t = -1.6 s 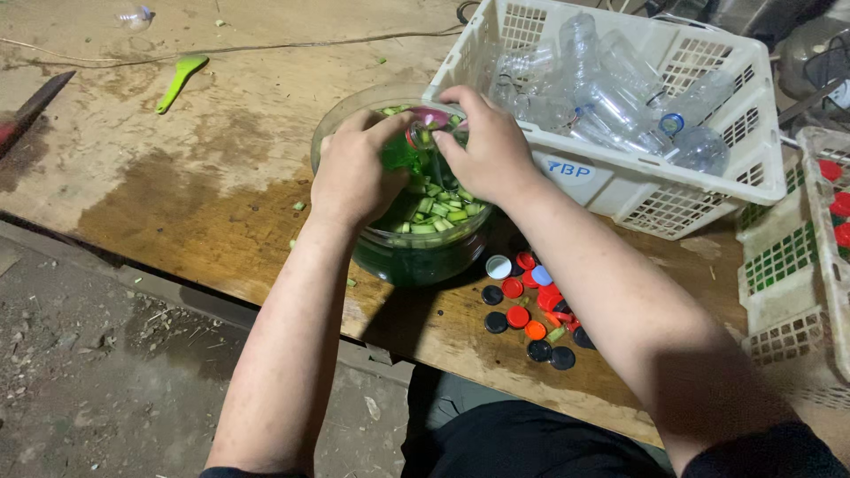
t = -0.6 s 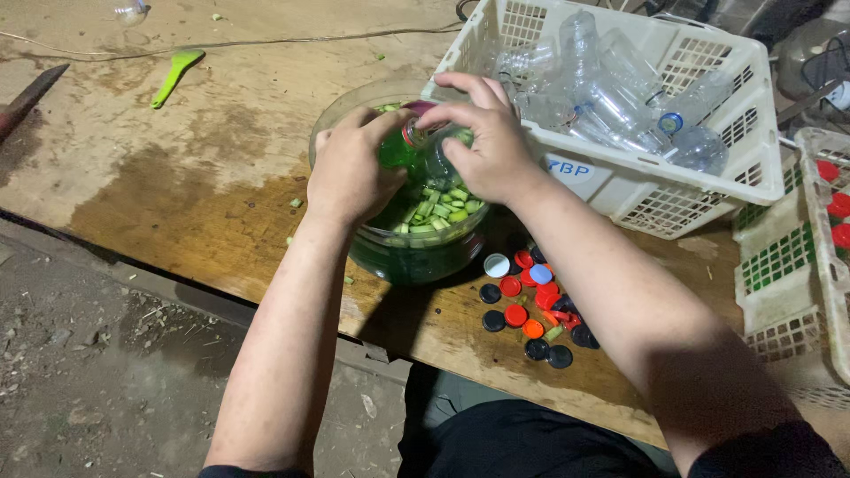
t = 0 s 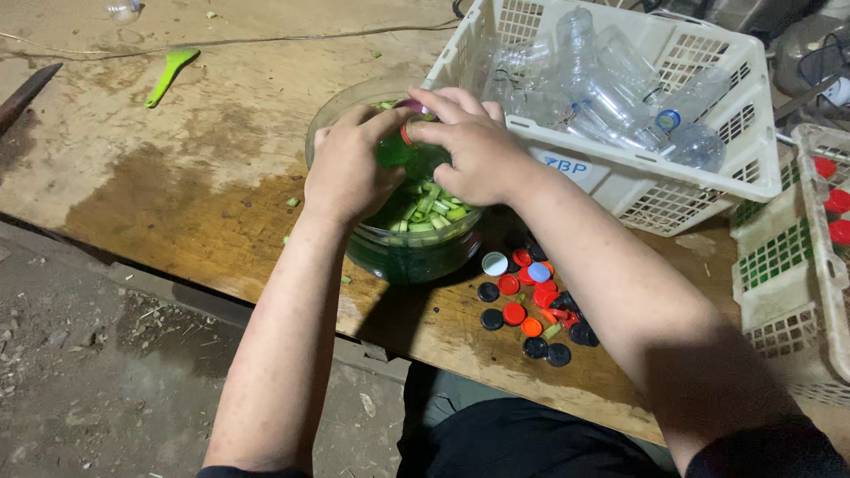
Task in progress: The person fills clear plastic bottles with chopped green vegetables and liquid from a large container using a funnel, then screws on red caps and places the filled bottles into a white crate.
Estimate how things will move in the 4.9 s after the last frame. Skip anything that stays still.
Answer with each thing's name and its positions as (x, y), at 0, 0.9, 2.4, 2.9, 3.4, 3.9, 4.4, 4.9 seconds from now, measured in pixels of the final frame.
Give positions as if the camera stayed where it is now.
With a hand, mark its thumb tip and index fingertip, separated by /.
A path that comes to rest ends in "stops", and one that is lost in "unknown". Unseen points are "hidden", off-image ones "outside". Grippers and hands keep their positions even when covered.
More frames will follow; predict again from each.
clear plastic bottle with red neck ring: (392, 146) (396, 148) (482, 175) (561, 281) (586, 285) (597, 305) (626, 335) (614, 350)
red bottle cap: hidden hidden hidden hidden (608, 320) (666, 299) (649, 316) (658, 333)
left hand: (401, 174)/(411, 113) (407, 172)/(409, 112) (519, 201)/(495, 108) (594, 306)/(595, 241) (618, 314)/(624, 254) (626, 336)/(637, 278) (654, 358)/(670, 303) (664, 378)/(665, 338)
right hand: (443, 173)/(411, 139) (425, 151)/(432, 133) (595, 298)/(598, 275) (611, 336)/(617, 309) (609, 337)/(624, 317) (665, 309)/(673, 284) (665, 316)/(659, 301) (679, 353)/(657, 323)

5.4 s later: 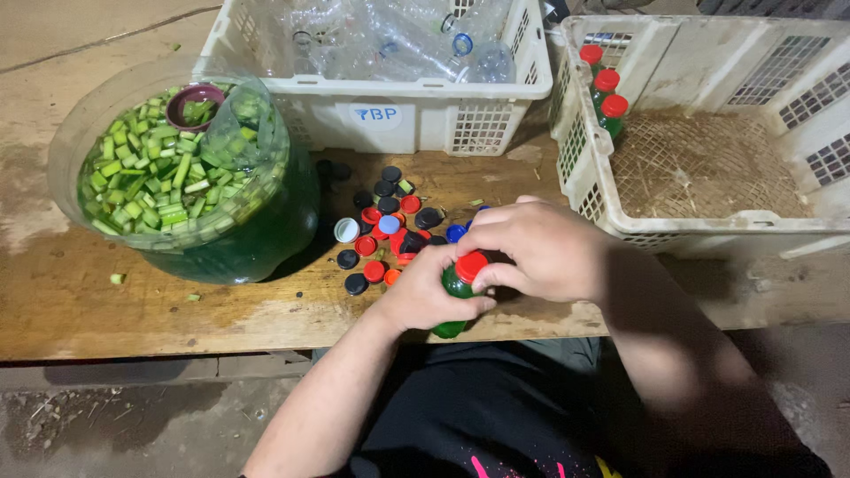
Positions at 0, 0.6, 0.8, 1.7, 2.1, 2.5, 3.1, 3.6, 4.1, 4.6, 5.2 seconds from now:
clear plastic bottle with red neck ring: (456, 293) (505, 258) (521, 246) (607, 155) (601, 148) (579, 167) (593, 152) (590, 155) (594, 148) (613, 138) hidden
red bottle cap: (471, 267) (485, 246) (523, 226) (619, 125) (609, 129) (578, 149) (590, 141) (587, 146) (589, 142) (613, 125) (613, 125)
left hand: (486, 308)/(489, 284) (515, 273)/(501, 245) (551, 254)/(534, 200) (610, 88)/(631, 52) (598, 75)/(617, 38) (586, 76)/(599, 45) (586, 79)/(600, 39) (585, 85)/(598, 45) (589, 78)/(605, 36) (534, 18)/outside outside
right hand: (478, 285)/(463, 258) (462, 252)/(498, 238) (501, 239)/(532, 209) (623, 144)/(619, 118) (633, 160)/(641, 110) (595, 182)/(605, 181) (604, 173)/(577, 145) (605, 177)/(601, 134) (607, 179)/(599, 123) (662, 109)/(684, 33) outside

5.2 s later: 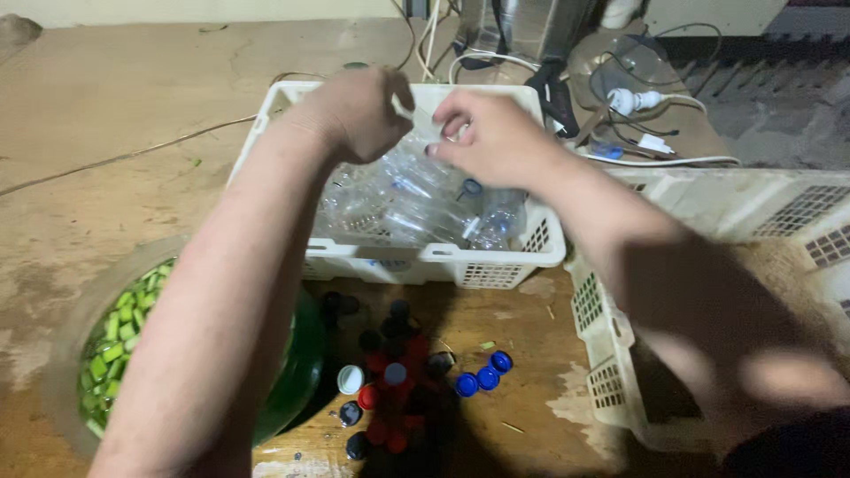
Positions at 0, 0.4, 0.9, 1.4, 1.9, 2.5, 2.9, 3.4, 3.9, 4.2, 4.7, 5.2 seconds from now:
clear plastic bottle with red neck ring: hidden hidden hidden (339, 132) (63, 345) (30, 349) (62, 349) (81, 358) (94, 378) (84, 373) (66, 368) (70, 368)
purple funnel: (212, 272) (212, 272) (212, 272) (212, 272) (212, 272) (183, 275) (188, 283) (93, 308) (76, 330) (66, 280) (34, 286) (40, 287)
clear plastic scoop cup: (248, 319) (248, 319) (248, 319) (248, 319) (248, 319) (248, 319) (248, 319) (248, 319) (248, 319) (248, 319) (219, 304) (230, 306)
left hand: (401, 125)/(400, 110) (390, 191)/(396, 189) (383, 179)/(371, 149) (355, 160)/(294, 91) (101, 342)/(6, 309) (77, 339)/outside (101, 345)/outside (123, 357)/(23, 321) (133, 364)/(64, 322) (117, 367)/(44, 322) (99, 361)/(16, 326) (106, 358)/(18, 329)
right hand: (435, 157)/(438, 125) (433, 202)/(434, 191) (429, 176)/(431, 151) (404, 174)/(404, 156) (209, 287)/(193, 259) (197, 303)/(158, 254) (190, 324)/(162, 259) (113, 353)/(30, 321) (72, 389)/outside (33, 388)/outside (201, 352)/(196, 278) (239, 352)/(205, 286)

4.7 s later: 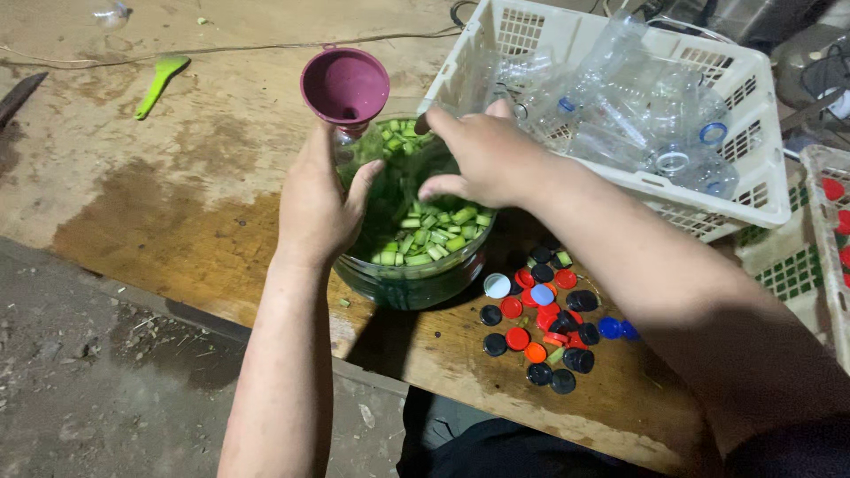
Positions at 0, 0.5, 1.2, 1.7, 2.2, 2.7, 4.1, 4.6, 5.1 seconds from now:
purple funnel: (345, 88) (345, 91) (352, 90) (339, 85) (359, 92) (368, 91) (362, 85) stops
clear plastic scoop cup: (440, 166) (432, 178) (430, 181) (431, 167) (432, 71) (408, 61) hidden (391, 48) (385, 48)
right hand: (429, 198)/(438, 133) (441, 215)/(425, 149) (453, 220)/(454, 195) (427, 204)/(427, 123) (426, 118)/(426, 25) (424, 114)/(411, 25) unknown

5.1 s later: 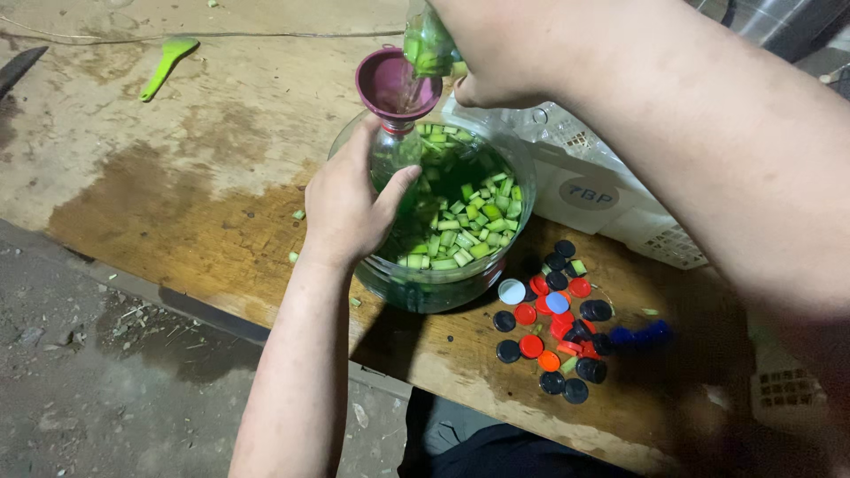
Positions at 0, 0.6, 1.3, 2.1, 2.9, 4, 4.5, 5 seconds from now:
clear plastic scoop cup: (431, 41) (424, 33) (444, 17) (443, 175) (443, 178) (441, 11) (443, 12) (441, 18)

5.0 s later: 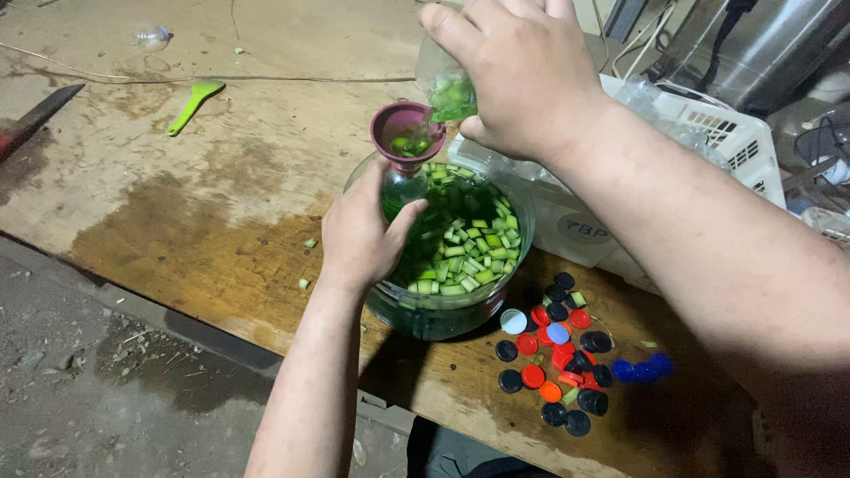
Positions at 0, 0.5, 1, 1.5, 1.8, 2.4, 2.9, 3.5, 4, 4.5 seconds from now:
clear plastic bottle with red neck ring: (404, 198) (403, 199) (401, 196) (400, 195) (405, 202) (408, 201) (410, 199) (427, 212) (417, 209) (397, 189)
purple funnel: (408, 133) (409, 133) (407, 131) (405, 129) (415, 136) (417, 109) (471, 143) (463, 167) (452, 175) (466, 179)
clear plastic scoop cup: (448, 80) (458, 82) (458, 163) (449, 205) (468, 228) stops
left hand: (423, 204)/(392, 157) (422, 204)/(391, 158) (420, 204)/(391, 152) (419, 202)/(390, 154) (422, 208)/(394, 161) (427, 210)/(398, 161) (429, 216)/(408, 161) (430, 235)/(449, 183) (427, 224)/(419, 169) (410, 191)/(385, 138)
right hand: (461, 121)/(436, 18) (459, 134)/(454, 9) (450, 215)/(464, 121) (438, 254)/(460, 161) (423, 205)/(447, 109) (411, 149)/(423, 91) (457, 170)/(488, 116) (452, 193)/(474, 140) (457, 203)/(473, 143) (520, 184)/(544, 153)

